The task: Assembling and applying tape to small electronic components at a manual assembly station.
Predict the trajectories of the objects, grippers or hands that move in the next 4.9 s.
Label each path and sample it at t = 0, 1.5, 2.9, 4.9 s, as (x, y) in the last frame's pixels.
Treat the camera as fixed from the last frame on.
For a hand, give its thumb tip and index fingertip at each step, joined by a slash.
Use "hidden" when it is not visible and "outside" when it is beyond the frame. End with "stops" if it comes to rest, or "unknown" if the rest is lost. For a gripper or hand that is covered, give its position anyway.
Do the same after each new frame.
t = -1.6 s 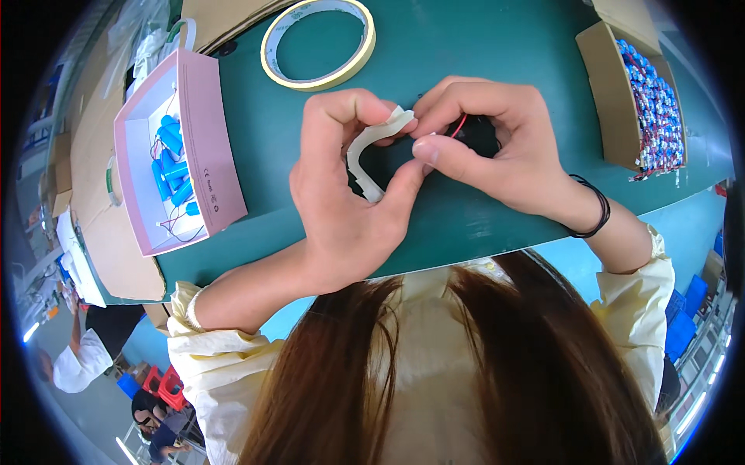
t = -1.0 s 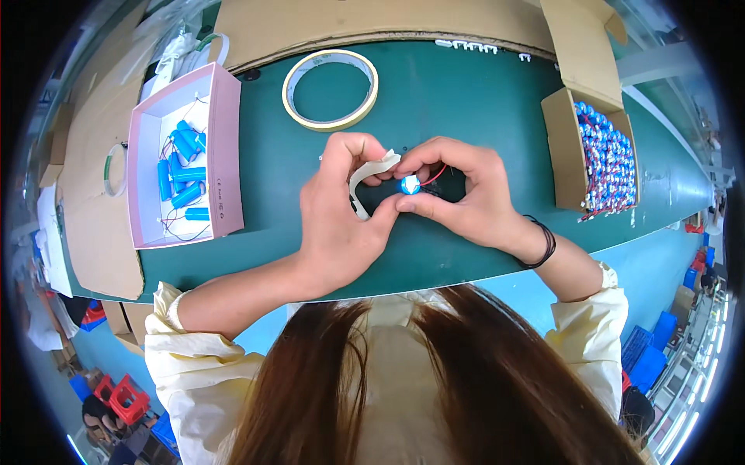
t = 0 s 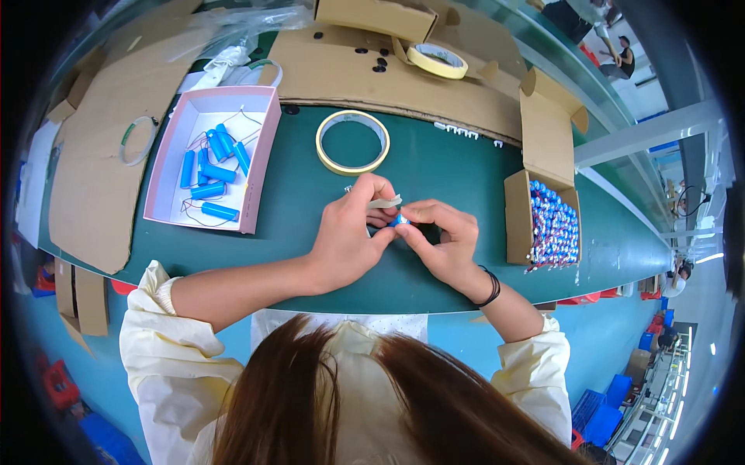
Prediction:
strip of masking tape: (382, 203) (398, 207) (388, 203) hidden
left hand: (398, 226)/(385, 198) (391, 210)/(392, 203) (388, 208)/(389, 200) unknown
right hand: (399, 227)/(406, 215) (388, 160)/(395, 128) (557, 206)/(556, 197) (547, 196)/(556, 197)

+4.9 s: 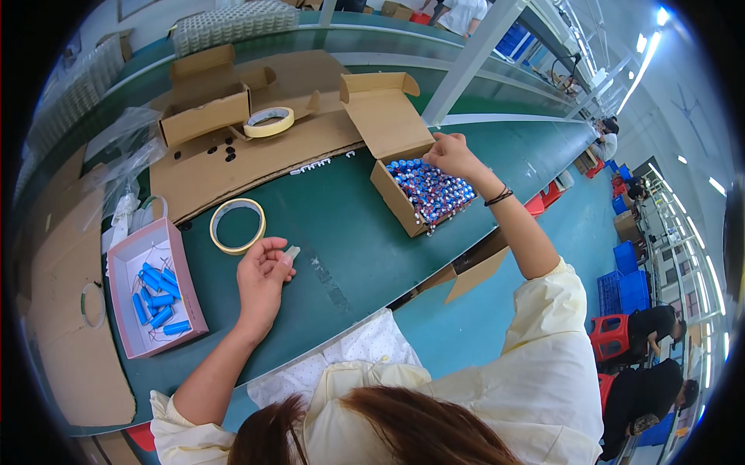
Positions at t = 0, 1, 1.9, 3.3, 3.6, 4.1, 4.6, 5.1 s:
strip of masking tape: hidden (292, 254) (287, 240) (287, 258) (288, 263) (279, 271) (270, 277) (269, 277)
blue battery with wire leads: (427, 166) (428, 154) (293, 250) (296, 256) (298, 263) (298, 268) stops
right hand: (422, 162)/(431, 158) (446, 151)/(447, 150) (318, 233)/(318, 235) (304, 267)/(292, 255) (308, 271)/(293, 261) (307, 274)/(291, 265) stops

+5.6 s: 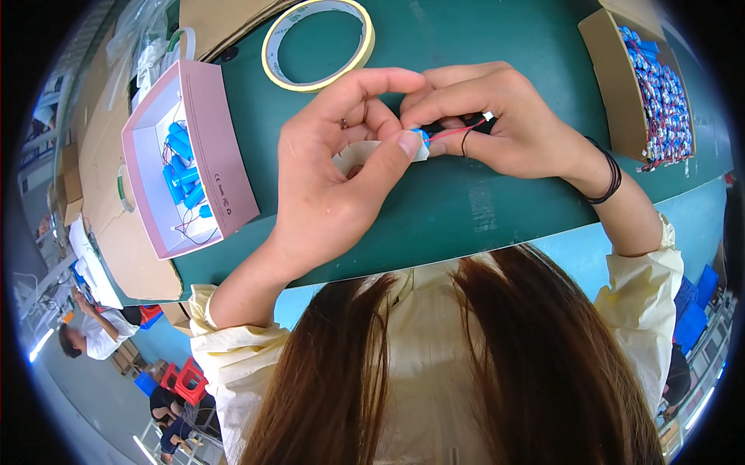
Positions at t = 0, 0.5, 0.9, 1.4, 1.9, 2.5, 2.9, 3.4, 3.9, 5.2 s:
strip of masking tape: (368, 149) (367, 149) (369, 147) (376, 145) (373, 147) (366, 151) (366, 152) (365, 154) (368, 155) (421, 135)
left hand: (407, 137)/(414, 87) (408, 137)/(412, 89) (413, 130)/(405, 96) (397, 131)/(403, 94) (392, 135)/(406, 93) (401, 141)/(408, 95) (402, 142)/(409, 97) (408, 144)/(411, 99) (410, 140)/(412, 100) (420, 130)/(419, 123)
right hand: (436, 150)/(412, 129) (434, 149)/(409, 128) (433, 146)/(410, 128) (434, 144)/(409, 127) (437, 145)/(409, 130) (432, 145)/(412, 133) (433, 149)/(409, 133) (433, 153)/(408, 136) (438, 148)/(408, 135) (422, 116)/(423, 117)

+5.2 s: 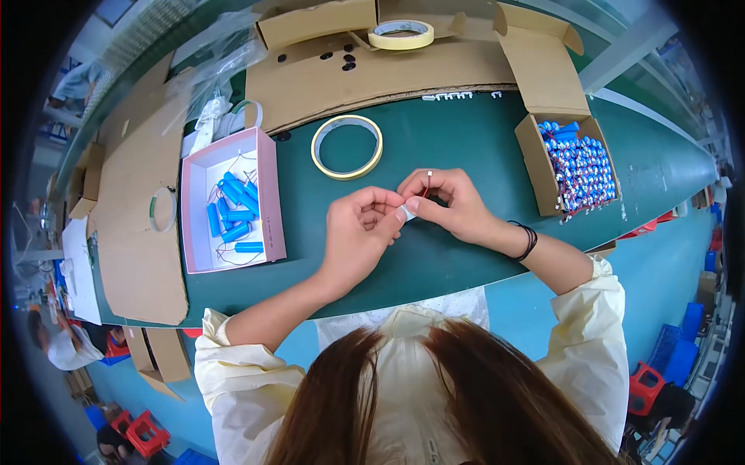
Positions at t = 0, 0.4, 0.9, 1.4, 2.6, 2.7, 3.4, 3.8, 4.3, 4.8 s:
strip of masking tape: (404, 214) (389, 208) (368, 200) (377, 185) (366, 196) (365, 197) (369, 203) (367, 199) (365, 201) (362, 191)
blue battery with wire leads: (407, 212) (406, 216) (408, 216) (404, 208) (387, 206) (387, 208) (391, 220) stops
left hand: (404, 211)/(403, 207) (395, 228)/(404, 224) (388, 207)/(376, 189) (407, 211)/(374, 164) (383, 216)/(354, 171) (384, 218)/(357, 172) (386, 229)/(364, 182) (385, 224)/(359, 179) (388, 230)/(360, 180) (391, 228)/(355, 176)
right hand: (405, 202)/(406, 204) (406, 208)/(407, 208) (411, 209)/(407, 210) (407, 205)/(403, 205) (389, 220)/(393, 212) (390, 221)/(394, 214) (395, 236)/(394, 218) (393, 228)/(390, 208) (387, 213)/(397, 218) (383, 206)/(400, 213)

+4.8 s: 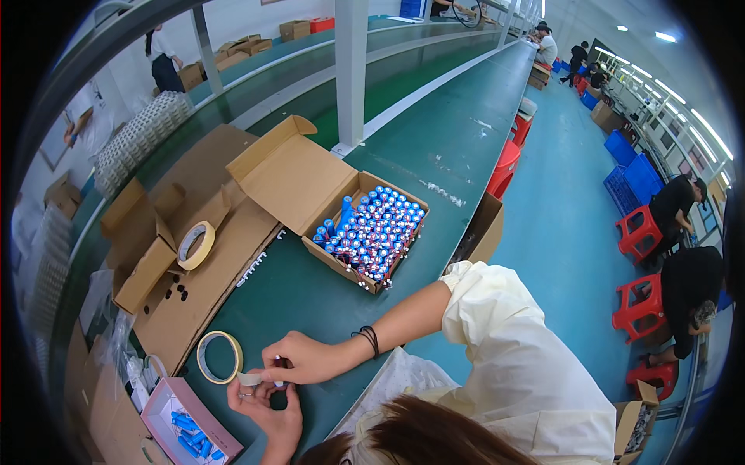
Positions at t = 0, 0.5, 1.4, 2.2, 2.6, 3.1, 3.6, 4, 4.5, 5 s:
strip of masking tape: (249, 379) (245, 377) (239, 372) (236, 368) (237, 369) (242, 363) (245, 357) (248, 354) (240, 365) (240, 371)
blue battery with wire leads: (279, 384) (279, 389) (276, 385) (277, 380) (275, 368) (200, 448) (168, 423) hidden hidden hidden
left hand: (291, 385)/(234, 375) (290, 384)/(231, 374) (288, 382)/(226, 367) (285, 380)/(223, 363) (288, 380)/(224, 362) (277, 364)/(250, 353) (288, 363)/(262, 348) (269, 338)/(244, 320) (273, 375)/(225, 355) (273, 383)/(250, 359)
right hand: (266, 381)/(283, 375) (281, 391)/(279, 383) (281, 394)/(274, 385) (286, 388)/(275, 381) (274, 369)/(265, 362) (194, 448)/(186, 439) (161, 407)/(156, 390) unknown

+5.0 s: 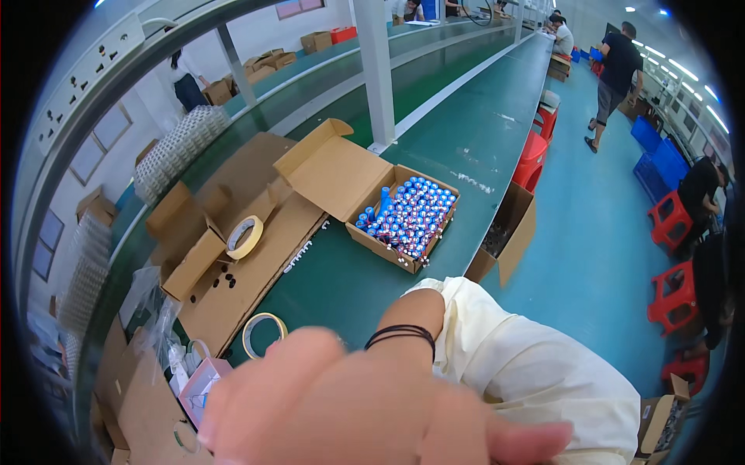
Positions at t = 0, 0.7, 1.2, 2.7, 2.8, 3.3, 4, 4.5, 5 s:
left hand: (314, 366)/(292, 344) (229, 426)/(219, 417) (286, 390)/(259, 359) (299, 353)/(273, 348) (318, 361)/(274, 341) (319, 363)/(273, 344) (321, 363)/(275, 343) (321, 364)/(267, 344) (316, 361)/(281, 352)
right hand: outside outside (635, 348)/outside (637, 358)/(467, 448) (633, 364)/(476, 446) (652, 379)/(499, 429) (630, 454)/(474, 439) (242, 385)/(275, 361) (303, 319)/(315, 313)

